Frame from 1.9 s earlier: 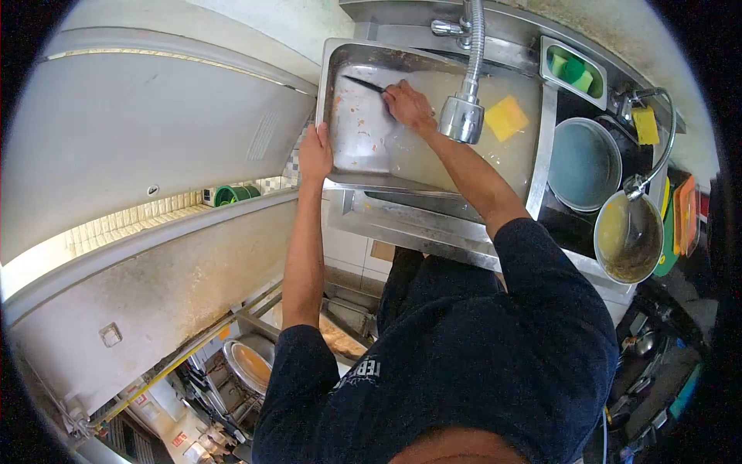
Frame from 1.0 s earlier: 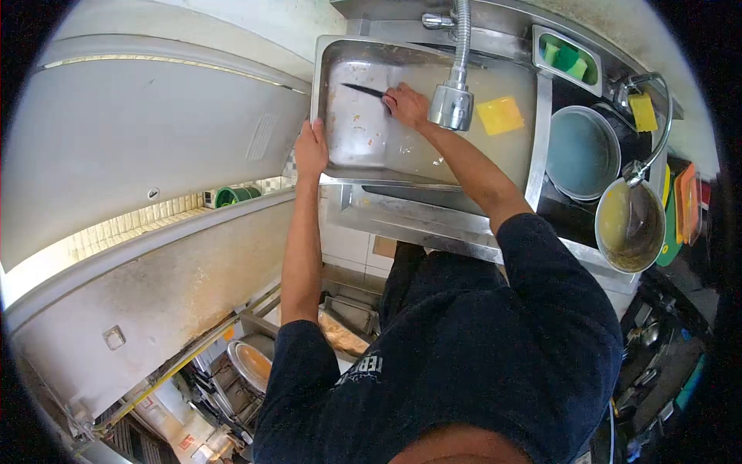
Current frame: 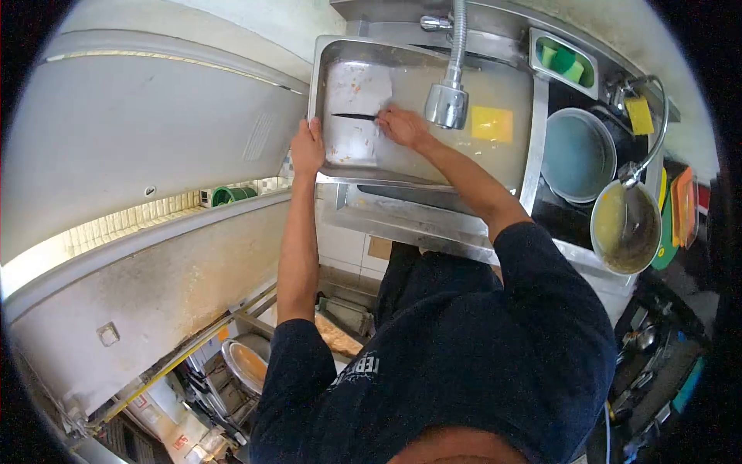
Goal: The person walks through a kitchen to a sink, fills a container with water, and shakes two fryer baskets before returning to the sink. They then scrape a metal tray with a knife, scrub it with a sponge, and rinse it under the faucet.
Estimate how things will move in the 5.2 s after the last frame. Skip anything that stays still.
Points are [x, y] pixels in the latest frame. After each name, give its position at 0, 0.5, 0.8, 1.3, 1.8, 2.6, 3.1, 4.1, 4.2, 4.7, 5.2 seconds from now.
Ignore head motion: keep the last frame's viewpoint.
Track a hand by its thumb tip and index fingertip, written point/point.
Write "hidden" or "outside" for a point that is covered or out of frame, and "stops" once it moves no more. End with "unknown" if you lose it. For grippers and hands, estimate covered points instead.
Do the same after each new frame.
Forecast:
large rectangular steel tray: [398, 114] [395, 116] [394, 116] [393, 117] [393, 116] [394, 118] [402, 123] [397, 122] [395, 129] [376, 169] [366, 184]
knife with dark blade: [372, 117] [380, 135] [395, 132] [370, 117] [371, 122] [404, 118] [513, 74] [472, 33] stops
yellow sponge: [492, 124] [492, 124] [492, 124] [492, 124] [492, 124] [492, 124] [492, 124] [461, 155] [458, 173] [338, 218] [393, 212]
left hand: [317, 120]/[312, 131] [316, 120]/[312, 131] [316, 120]/[312, 131] [317, 119]/[312, 131] [316, 119]/[313, 130] [320, 123]/[311, 132] [320, 126]/[311, 132] [315, 143]/[314, 131] [310, 151]/[312, 138] [301, 217]/[301, 206] [318, 236]/[316, 225]
right hand: [378, 131]/[381, 130] [392, 129]/[395, 127] [401, 140]/[402, 137] [377, 131]/[379, 128] [378, 128]/[382, 126] [410, 139]/[418, 132] [521, 104]/[523, 95] [449, 152]/[464, 129] [446, 153]/[457, 138] [336, 210]/[333, 200] [391, 207]/[395, 200]

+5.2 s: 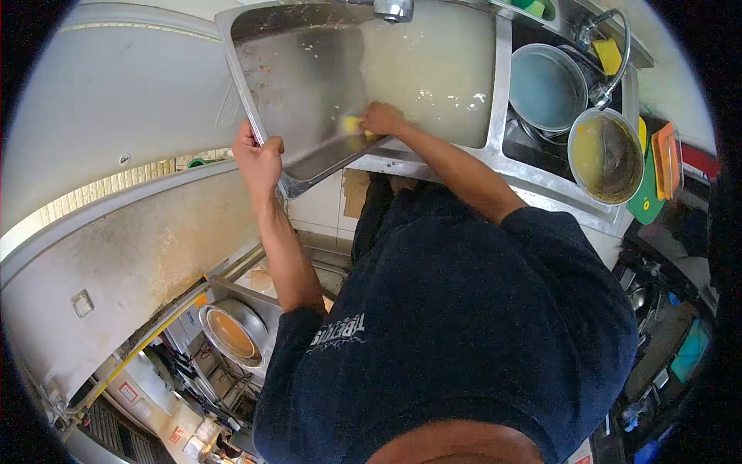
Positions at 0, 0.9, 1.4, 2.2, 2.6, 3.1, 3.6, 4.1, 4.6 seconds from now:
large rectangular steel tray: [325, 84] [300, 86] [281, 81] [270, 86] [270, 85] [271, 85] [272, 84] [278, 83] [277, 89]
yellow sponge: [357, 125] [308, 118] [310, 75] [304, 21] [248, 21] [182, 61] [329, 19] [288, 32] [318, 18]
left hand: [277, 138]/[276, 126] [260, 144]/[258, 130] [243, 137]/[241, 132] [219, 147]/[217, 128] [217, 146]/[215, 129] [217, 151]/[216, 137] [218, 150]/[217, 134] [231, 158]/[226, 148] [231, 161]/[228, 148]
right hand: [358, 134]/[362, 129] [317, 116]/[321, 108] [302, 85]/[309, 80] [305, 24]/[316, 18] [272, 23]/[269, 14] [208, 64]/[200, 55] [333, 26]/[338, 22] [294, 37]/[301, 38] [324, 23]/[330, 23]

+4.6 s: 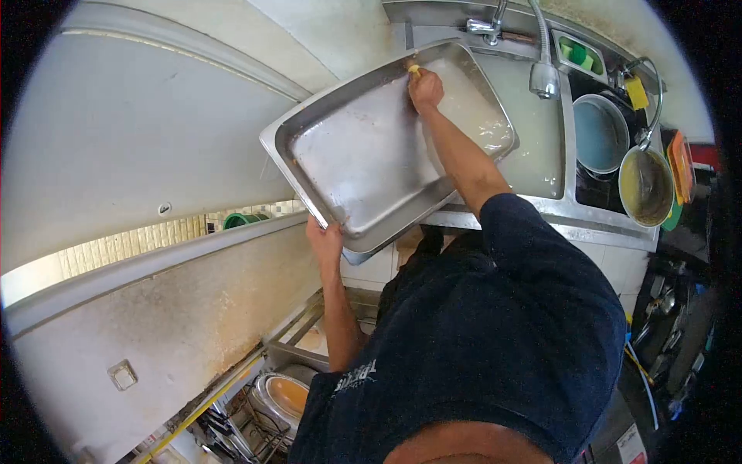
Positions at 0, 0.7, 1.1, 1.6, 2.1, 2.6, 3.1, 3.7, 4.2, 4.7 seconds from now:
yellow sponge: [414, 71] [399, 79] [405, 71] [398, 80] [400, 68] [411, 67] [286, 158] [286, 157] [414, 173] [457, 146]
left hand: [336, 224]/[330, 209] [339, 225]/[332, 212] [339, 225]/[333, 214] [336, 225]/[331, 212] [340, 228]/[334, 215] [338, 230]/[333, 221] [333, 234]/[328, 221] [326, 215]/[320, 205] [325, 205]/[322, 197] [332, 203]/[324, 197]
right hand: [412, 75]/[415, 76] [394, 81]/[402, 79] [401, 77]/[406, 74] [401, 79]/[407, 79] [405, 64]/[412, 59] [406, 64]/[414, 60] [290, 161]/[294, 157] [286, 166]/[285, 155] [409, 180]/[406, 167] [459, 156]/[463, 146]

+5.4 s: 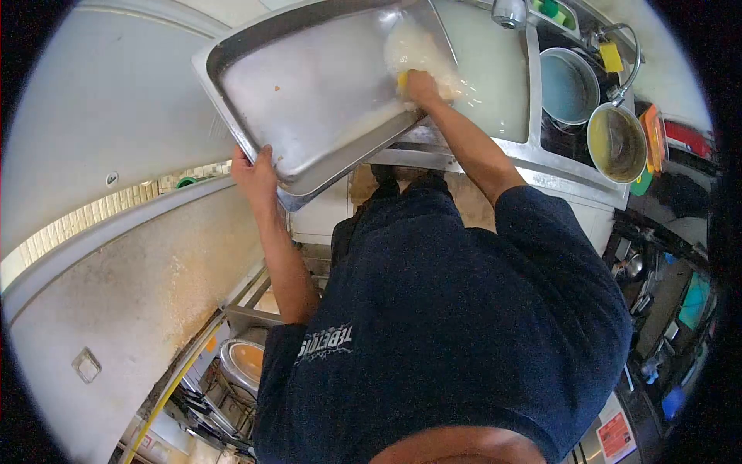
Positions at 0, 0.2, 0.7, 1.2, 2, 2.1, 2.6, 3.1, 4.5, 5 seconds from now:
large rectangular steel tray: [328, 93] [329, 92] [331, 96] [330, 98] [328, 98] [325, 96] [329, 99] [330, 95] [336, 88] [348, 79]
yellow sponge: [403, 81] [382, 93] [391, 92] [368, 103] [318, 95] [275, 125] [319, 36] [300, 62] [279, 158] [239, 117]
left hand: [267, 147]/[258, 137] [268, 148]/[259, 138] [272, 151]/[261, 139] [273, 159]/[261, 144] [269, 151]/[262, 144] [268, 157]/[263, 149] [270, 164]/[266, 153] [272, 163]/[266, 147] [243, 145]/[262, 153] [247, 143]/[259, 136]
right hand: [403, 86]/[409, 81] [393, 94]/[396, 89] [396, 91]/[399, 88] [373, 103]/[378, 95] [326, 102]/[326, 91] [294, 127]/[290, 115] [323, 50]/[327, 48] [308, 61]/[313, 54] [278, 167]/[280, 152] [252, 134]/[235, 121]

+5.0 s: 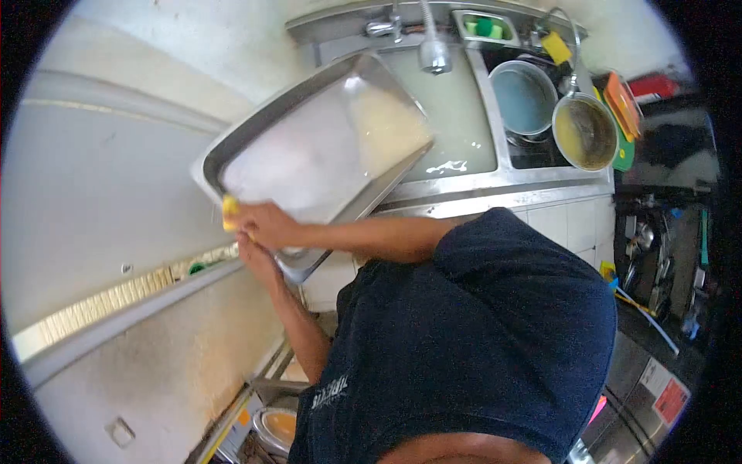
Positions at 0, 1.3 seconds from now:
large rectangular steel tray: [317, 160] [319, 143]
yellow sponge: [231, 212] [405, 144]
left hand: [243, 233]/[252, 224] [248, 220]/[237, 222]
right hand: [245, 226]/[228, 216] [411, 149]/[412, 139]

